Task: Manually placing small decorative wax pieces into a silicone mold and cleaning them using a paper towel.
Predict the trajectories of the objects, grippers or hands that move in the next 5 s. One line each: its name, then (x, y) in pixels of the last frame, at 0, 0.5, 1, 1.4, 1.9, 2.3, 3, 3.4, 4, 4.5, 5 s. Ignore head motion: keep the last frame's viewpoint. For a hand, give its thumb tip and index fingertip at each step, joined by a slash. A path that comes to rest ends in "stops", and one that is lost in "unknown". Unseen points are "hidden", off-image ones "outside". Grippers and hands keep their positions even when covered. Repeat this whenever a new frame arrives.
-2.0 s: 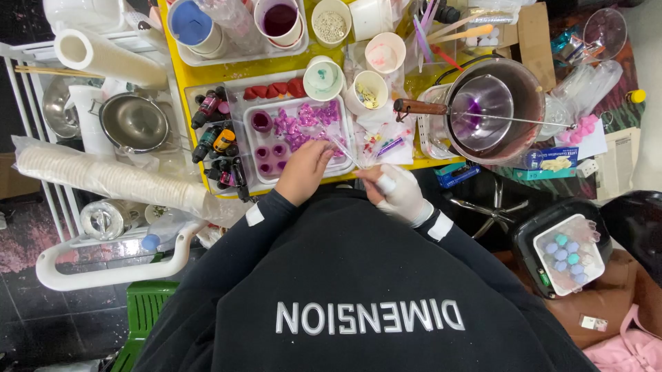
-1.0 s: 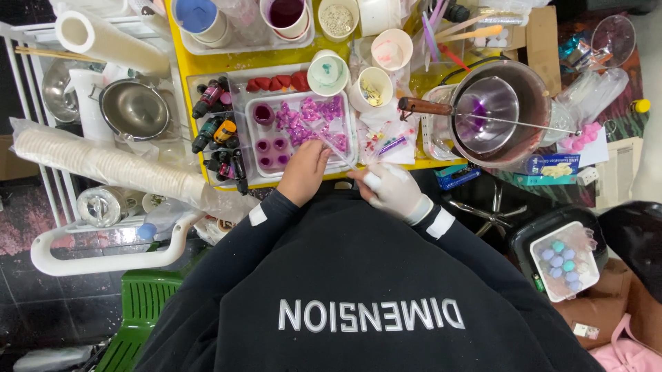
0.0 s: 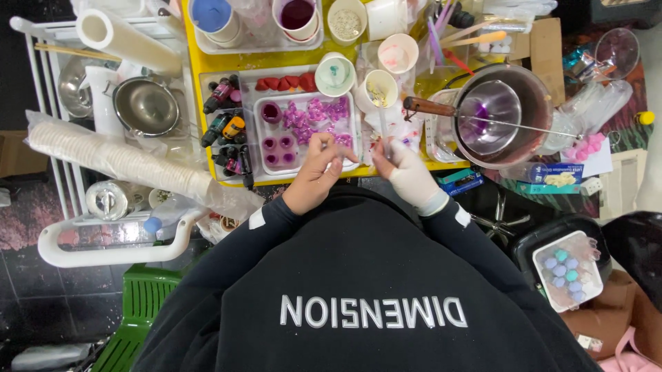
purple-tinted plastic pipette: (382, 126) (413, 120) (410, 125) (412, 133) (400, 142) (405, 140) (413, 142) (439, 132) (491, 165) (496, 157) (495, 152)
small clear tube: hidden (363, 158) (358, 158) (361, 162) (367, 160) (368, 164) (374, 175) (382, 166) (501, 24) (536, 30) (540, 25)
left hand: (342, 162)/(353, 160) (340, 144)/(350, 128) (349, 150)/(347, 117) (350, 162)/(354, 133) (357, 162)/(355, 141) (362, 179)/(363, 156) (368, 172)/(373, 151) (376, 172)/(390, 160) (498, 32)/(510, 13) (508, 48)/(525, 44) (512, 37)/(522, 32)
right hand: (374, 157)/(376, 157) (367, 171)/(388, 162) (370, 175)/(390, 168) (376, 171)/(393, 172) (377, 166)/(392, 172) (382, 171)/(399, 174) (385, 171)/(400, 173) (400, 165)/(415, 168) (475, 196)/(464, 199) (478, 196)/(466, 197) (476, 191)/(468, 192)

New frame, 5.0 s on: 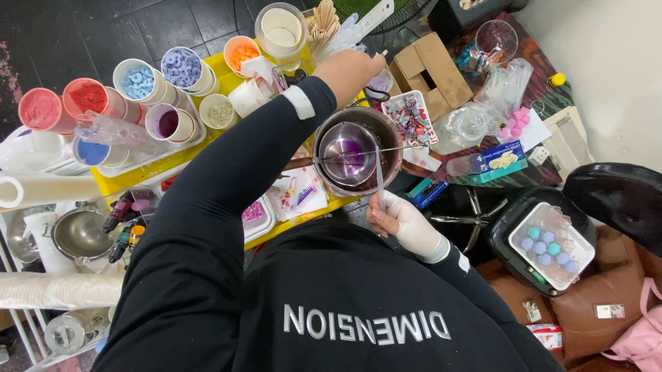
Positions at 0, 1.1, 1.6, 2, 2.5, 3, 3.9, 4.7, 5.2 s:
purple-tinted plastic pipette: (379, 173) (352, 160) (247, 102) hidden hidden hidden hidden hidden hidden
small purple tube mold: (304, 194) (304, 194) (304, 194) (304, 194) (304, 194) hidden hidden (296, 212) (294, 208)
clear plastic pipette: hidden hidden hidden hidden hidden hidden (355, 212) (314, 205) (312, 192)
left hand: (364, 74)/(370, 67) (338, 157)/(342, 148) (270, 117)/(261, 112) (312, 105)/(308, 102) (290, 106)/(278, 88) (269, 194)/(267, 189) (326, 191)/(326, 181) (307, 217)/(309, 209) (302, 216)/(299, 218)
right hand: (375, 212)/(375, 214) (368, 188)/(357, 204) (367, 210)/(335, 195) (380, 225)/(349, 214) (350, 221)/(339, 219) (321, 211)/(314, 208) (382, 225)/(391, 212) (315, 204)/(309, 211) (300, 211)/(294, 208)

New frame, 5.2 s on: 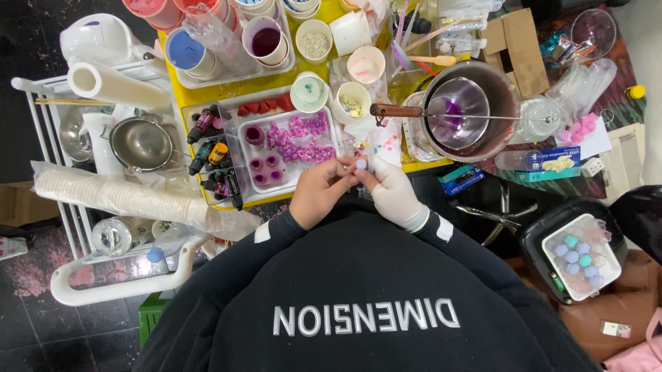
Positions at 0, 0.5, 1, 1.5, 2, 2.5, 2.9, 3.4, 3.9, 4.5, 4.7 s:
small purple tube mold: (360, 166) (361, 183) (356, 182) (354, 177) (346, 174) (342, 167) (347, 163) (388, 180) (469, 188) stops
clear plastic pipette: (374, 155) (365, 168) (370, 170) (370, 166) (361, 166) (358, 164) (363, 159) (395, 171) (488, 183) (487, 178) (492, 178)
left hand: (355, 178)/(349, 178) (359, 187)/(361, 175) (352, 185)/(359, 173) (353, 177)/(358, 169) (344, 176)/(352, 169) (340, 166)/(347, 163) (340, 164)/(345, 157) (372, 164)/(376, 155) (372, 161)/(382, 147) (374, 167)/(381, 155) (376, 168)/(381, 156)
right hand: (358, 171)/(349, 167) (368, 188)/(359, 185) (360, 188)/(348, 184) (358, 183)/(351, 181) (352, 181)/(348, 188) (348, 175)/(345, 185) (346, 173)/(342, 161) (387, 188)/(378, 188) (462, 185)/(459, 186) (453, 173)/(460, 169) (451, 173)/(466, 167)

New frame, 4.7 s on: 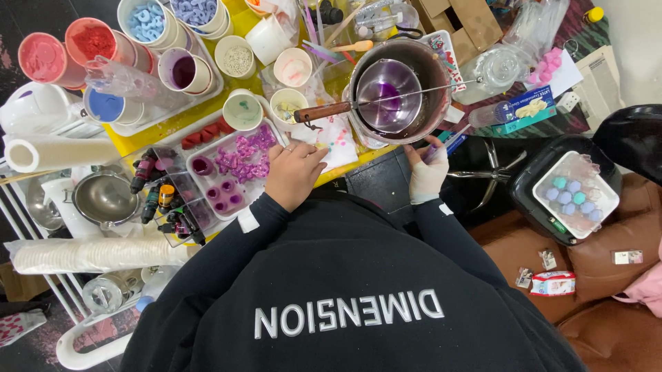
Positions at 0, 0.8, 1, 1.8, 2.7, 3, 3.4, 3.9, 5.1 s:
small purple tube mold: (427, 153) (427, 149) (429, 148) (409, 170) (274, 182) (267, 186) (266, 185) (250, 184) (241, 184)
clear plastic pipette: (450, 141) (447, 137) (449, 135) (426, 154) (332, 157) (333, 152) (326, 177) (312, 170) (285, 164)
left hand: (324, 164)/(326, 150) (323, 164)/(325, 151) (322, 165)/(324, 151) (325, 167)/(327, 155) (283, 184)/(279, 173) (274, 188)/(268, 178) (269, 187)/(264, 176) (255, 189)/(249, 175) (249, 187)/(241, 177)
right hand: (408, 146)/(422, 137) (413, 140)/(420, 135) (410, 141)/(426, 131) (394, 173)/(408, 161) (341, 168)/(334, 158) (351, 170)/(343, 154) (354, 175)/(338, 163) (355, 158)/(343, 153) (326, 148)/(319, 144)

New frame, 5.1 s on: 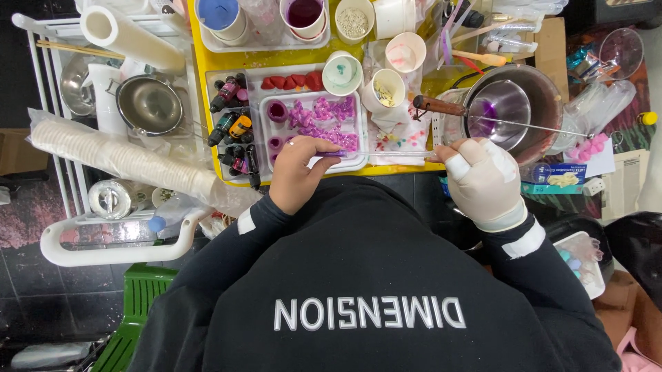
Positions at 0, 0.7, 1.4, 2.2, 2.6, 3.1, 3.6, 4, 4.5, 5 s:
small purple tube mold: (331, 154) (331, 152) (332, 150) (332, 149) (333, 146) (324, 137) (311, 139) stops
clear plastic pipette: (391, 154) (382, 151) (380, 148) (393, 147) (398, 148) (391, 151) (382, 149) (380, 149) (374, 152) (367, 150)
left hand: (336, 160)/(335, 147) (337, 158)/(336, 147) (338, 157)/(336, 144) (339, 155)/(337, 142) (341, 153)/(341, 141) (326, 145)/(323, 132) (313, 146)/(307, 132) stops
right hand: (442, 156)/(441, 150) (434, 155)/(425, 146) (428, 153)/(421, 137) (446, 154)/(438, 135) (444, 157)/(443, 138) (421, 166)/(427, 150) (411, 163)/(417, 153) (408, 163)/(416, 155) (397, 166)/(405, 157) (388, 163)/(394, 154)

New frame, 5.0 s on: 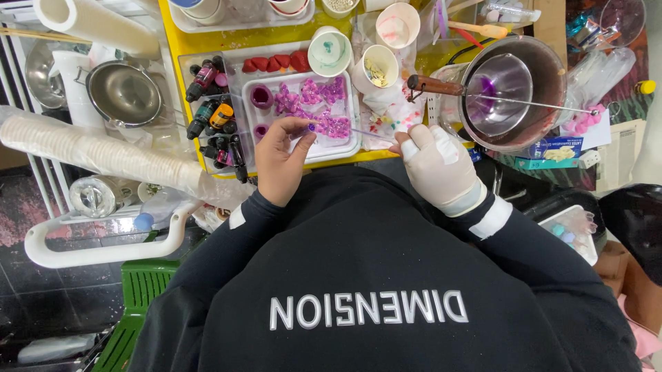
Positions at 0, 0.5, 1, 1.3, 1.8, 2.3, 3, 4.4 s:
small purple tube mold: (310, 127) (311, 128) (313, 130) (311, 130) (307, 130) (312, 129) (323, 132) (335, 138)
clear plastic pipette: (370, 134) (375, 136) (378, 149) (367, 140) (376, 134) (381, 139) (398, 142) (384, 138)
left hand: (313, 137)/(305, 122) (314, 138)/(308, 124) (315, 140)/(308, 125) (315, 140)/(308, 125) (310, 139)/(303, 126) (315, 137)/(308, 123) (323, 138)/(319, 126) (332, 142)/(334, 129)
right hand: (393, 147)/(399, 137) (403, 150)/(409, 140) (397, 163)/(404, 152) (391, 154)/(398, 145) (402, 146)/(410, 135) (400, 150)/(409, 141) (427, 150)/(438, 138) (423, 139)/(423, 134)

